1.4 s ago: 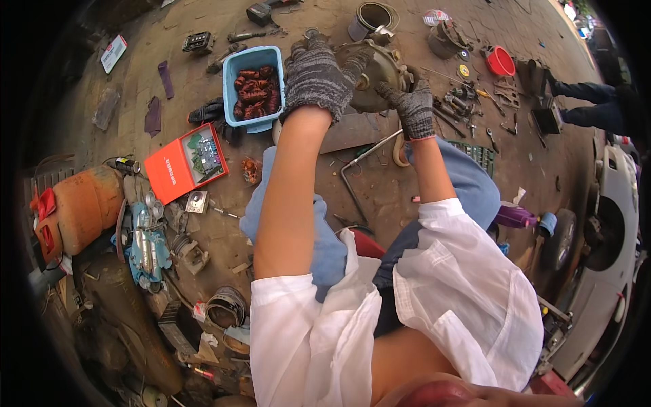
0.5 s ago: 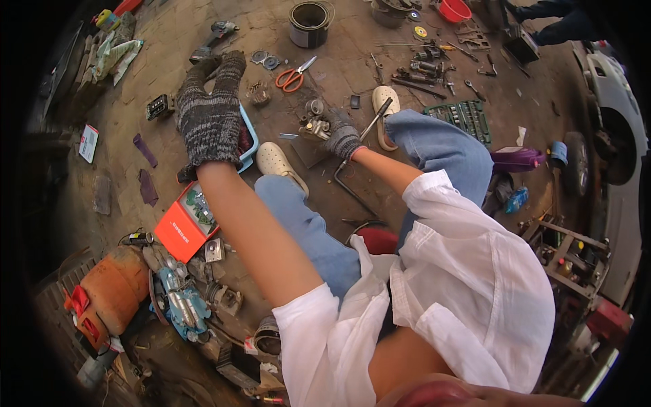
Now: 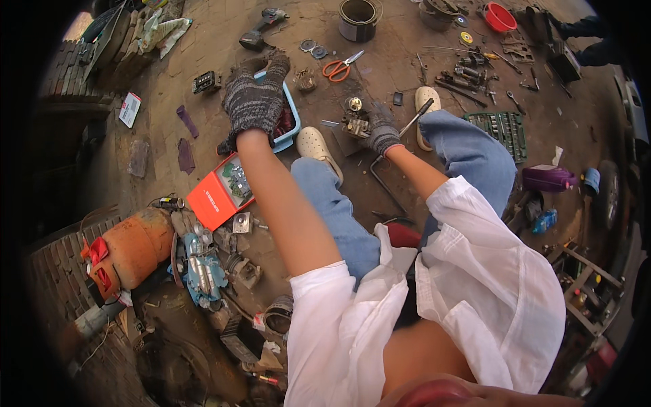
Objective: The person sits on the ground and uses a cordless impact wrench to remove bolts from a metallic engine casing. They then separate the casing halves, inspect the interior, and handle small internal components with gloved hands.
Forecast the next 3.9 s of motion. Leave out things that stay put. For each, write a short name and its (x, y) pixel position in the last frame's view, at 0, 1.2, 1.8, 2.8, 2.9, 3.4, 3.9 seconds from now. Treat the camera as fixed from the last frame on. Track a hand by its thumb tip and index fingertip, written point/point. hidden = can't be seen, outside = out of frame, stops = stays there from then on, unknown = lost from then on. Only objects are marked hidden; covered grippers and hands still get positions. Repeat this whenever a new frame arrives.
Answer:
metal engine casing: (355, 120) (371, 120) stops
cordless impact wrench: (261, 28) (261, 28) (262, 33) (272, 22) (274, 23) (274, 25) (289, 42)
left hand: (282, 62)/(259, 64) (277, 58)/(268, 45) (266, 47)/(241, 44) (269, 46)/(248, 36) (270, 45)/(249, 34) (277, 46)/(258, 49) (292, 60)/(275, 64)
right hand: (360, 139)/(366, 108) (378, 87)/(383, 88) (385, 86)/(388, 91) (386, 84)/(389, 91) (387, 85)/(389, 91) (383, 85)/(386, 90) (381, 85)/(389, 89)

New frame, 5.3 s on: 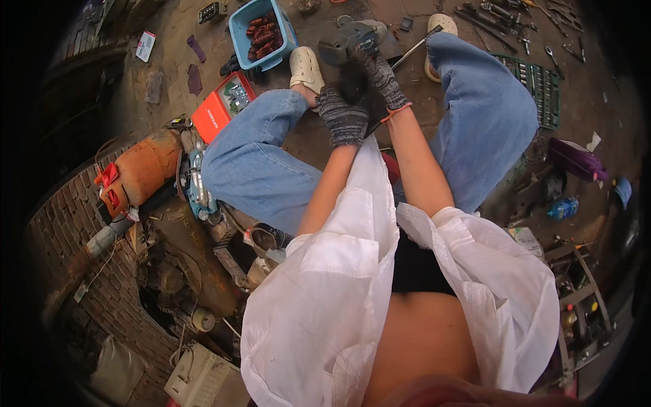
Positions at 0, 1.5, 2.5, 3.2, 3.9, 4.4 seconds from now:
cordless impact wrench: (351, 53) (403, 102) stops
L-shaped metal wrench handle: (398, 71) (398, 71) (398, 71) (410, 59) (389, 78) (362, 84)
dark deep socket: (435, 30) (435, 30) (435, 30) (441, 38) (440, 54) hidden
left hand: (363, 95)/(344, 87) (387, 90)/(382, 86) (377, 92)/(371, 94) (404, 59)/(401, 56) (429, 56)/(426, 55) (381, 82)/(376, 70)
right hand: (357, 48)/(345, 47) (396, 70)/(418, 67) unknown

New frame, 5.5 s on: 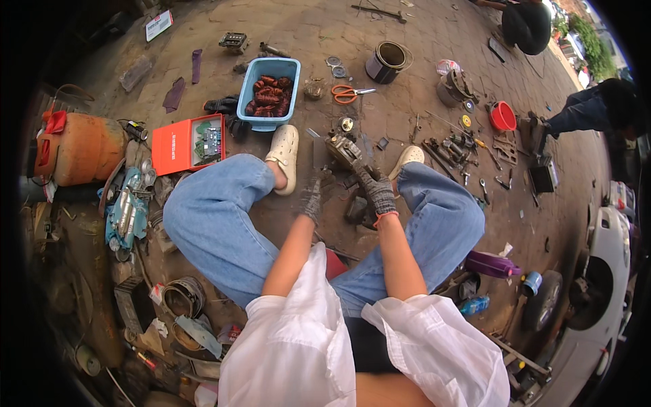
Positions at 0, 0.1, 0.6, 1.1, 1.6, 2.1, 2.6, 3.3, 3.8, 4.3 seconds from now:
metal engine casing: (344, 149) (347, 150) (340, 148) (339, 155) (332, 155) (342, 156) (355, 159) (347, 150) (342, 148) (342, 148)
cordless impact wrench: (358, 211) (358, 211) (358, 211) (358, 211) (358, 211) (358, 211) (358, 211) (358, 211) (371, 217) (370, 201)
left hand: (321, 171)/(329, 172) (328, 168)/(342, 166) (266, 38)/(265, 29) (240, 47)/(246, 44) (204, 49)/(215, 45) (206, 47)/(213, 50) (219, 40)/(233, 41) (341, 132)/(333, 125) (323, 134)/(319, 129) (329, 136)/(326, 128)
right hand: (359, 169)/(358, 167) (345, 176)/(346, 174) (347, 136)/(362, 133) (341, 139)/(348, 130) (332, 137)/(337, 129) (337, 145)/(339, 133) (339, 136)/(346, 123) (360, 140)/(361, 132) (363, 225)/(369, 223) (369, 192)/(376, 185)

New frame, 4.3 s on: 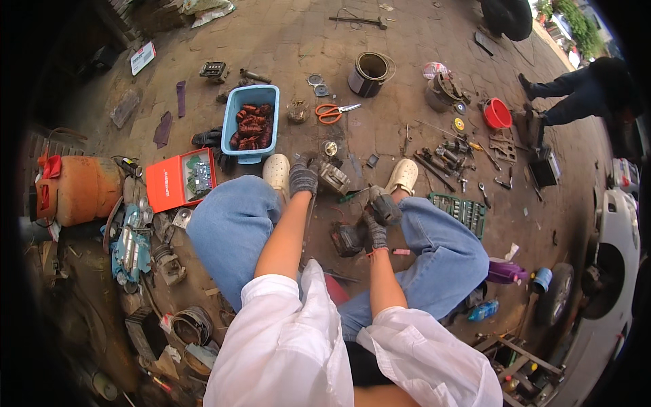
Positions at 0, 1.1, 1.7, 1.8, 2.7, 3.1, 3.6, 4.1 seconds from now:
metal engine casing: (332, 175) (342, 174) (344, 165) (344, 167) (347, 168) (346, 168) (359, 167) (352, 167)
cordless impact wrench: (368, 221) (359, 197) (347, 175) (340, 169) (336, 149) (348, 151) (329, 153) (326, 156)
left hand: (320, 160)/(317, 153) (333, 158)/(328, 153) (342, 160)/(333, 158) (343, 159)/(335, 155) (343, 160)/(340, 155) (363, 169)/(339, 168) (372, 170)/(354, 165) (368, 172)/(351, 166)
right hand: (366, 212)/(374, 205) (369, 192)/(355, 186) (341, 172)/(342, 166) (338, 166)/(341, 161) (346, 166)/(348, 162) (355, 167)/(356, 165) (332, 162)/(335, 160) (337, 170)/(340, 166)

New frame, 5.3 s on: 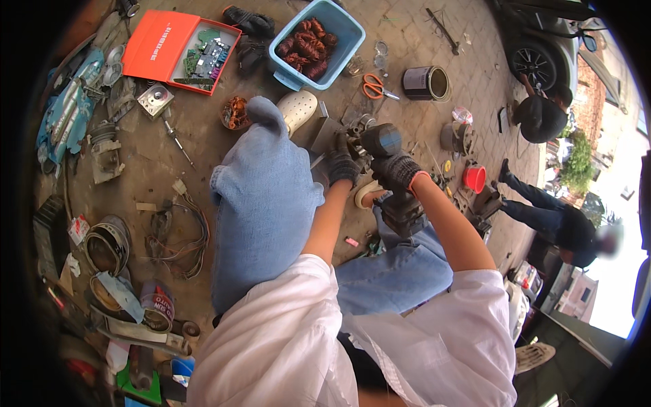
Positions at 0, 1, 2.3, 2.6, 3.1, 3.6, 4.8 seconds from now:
metal engine casing: (356, 146) (363, 149) hidden hidden hidden hidden (369, 156)
cordless impact wrench: (390, 166) (395, 168) (461, 228) (458, 239) (439, 236) (420, 215) (336, 210)
dark deep socket: hidden hidden (447, 172) (474, 224) (441, 219) (401, 169) (311, 173)
small brass plug bolt: hidden hidden (437, 152) (468, 210) (486, 249) hidden hidden
left hand: (361, 157)/(345, 136) (363, 152)/(349, 139) (513, 186)/(522, 175) (509, 256)/(519, 228) (481, 258)/(490, 236) (399, 159)/(404, 162) (303, 139)/(307, 134)
right hand: (370, 164)/(368, 158) (374, 165)/(374, 161) (438, 227)/(435, 200) (456, 239)/(453, 212) (420, 229)/(440, 216) (407, 230)/(418, 211) (332, 223)/(333, 206)

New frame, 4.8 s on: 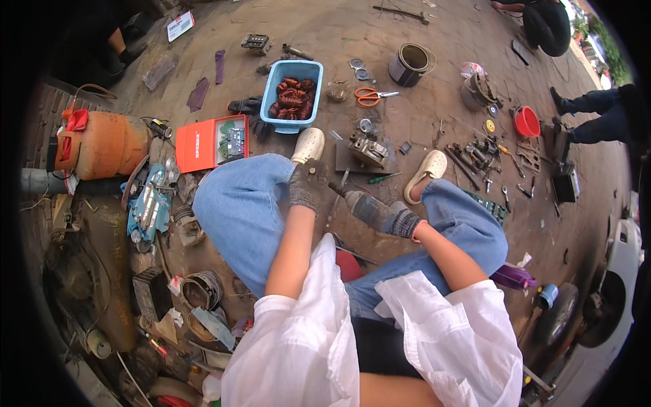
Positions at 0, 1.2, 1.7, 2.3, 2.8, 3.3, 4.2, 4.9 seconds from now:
small brass plug bolt: hidden hidden (402, 225) (406, 248) (393, 247) (384, 244) (370, 238) (367, 236)
left hand: (305, 165)/(310, 161) (372, 233)/(365, 203) (379, 231)/(371, 210) (390, 248)/(383, 242) (381, 246)/(373, 245) (365, 245)/(351, 232) (363, 241)/(352, 213) (362, 239)/(357, 212)
right hand: (374, 224)/(371, 209) (413, 242)/(419, 218) (424, 239)/(431, 217) (425, 263)/(424, 239) (411, 266)/(409, 240) (394, 260)/(389, 231) (392, 258)/(394, 235) (378, 252)/(392, 226)

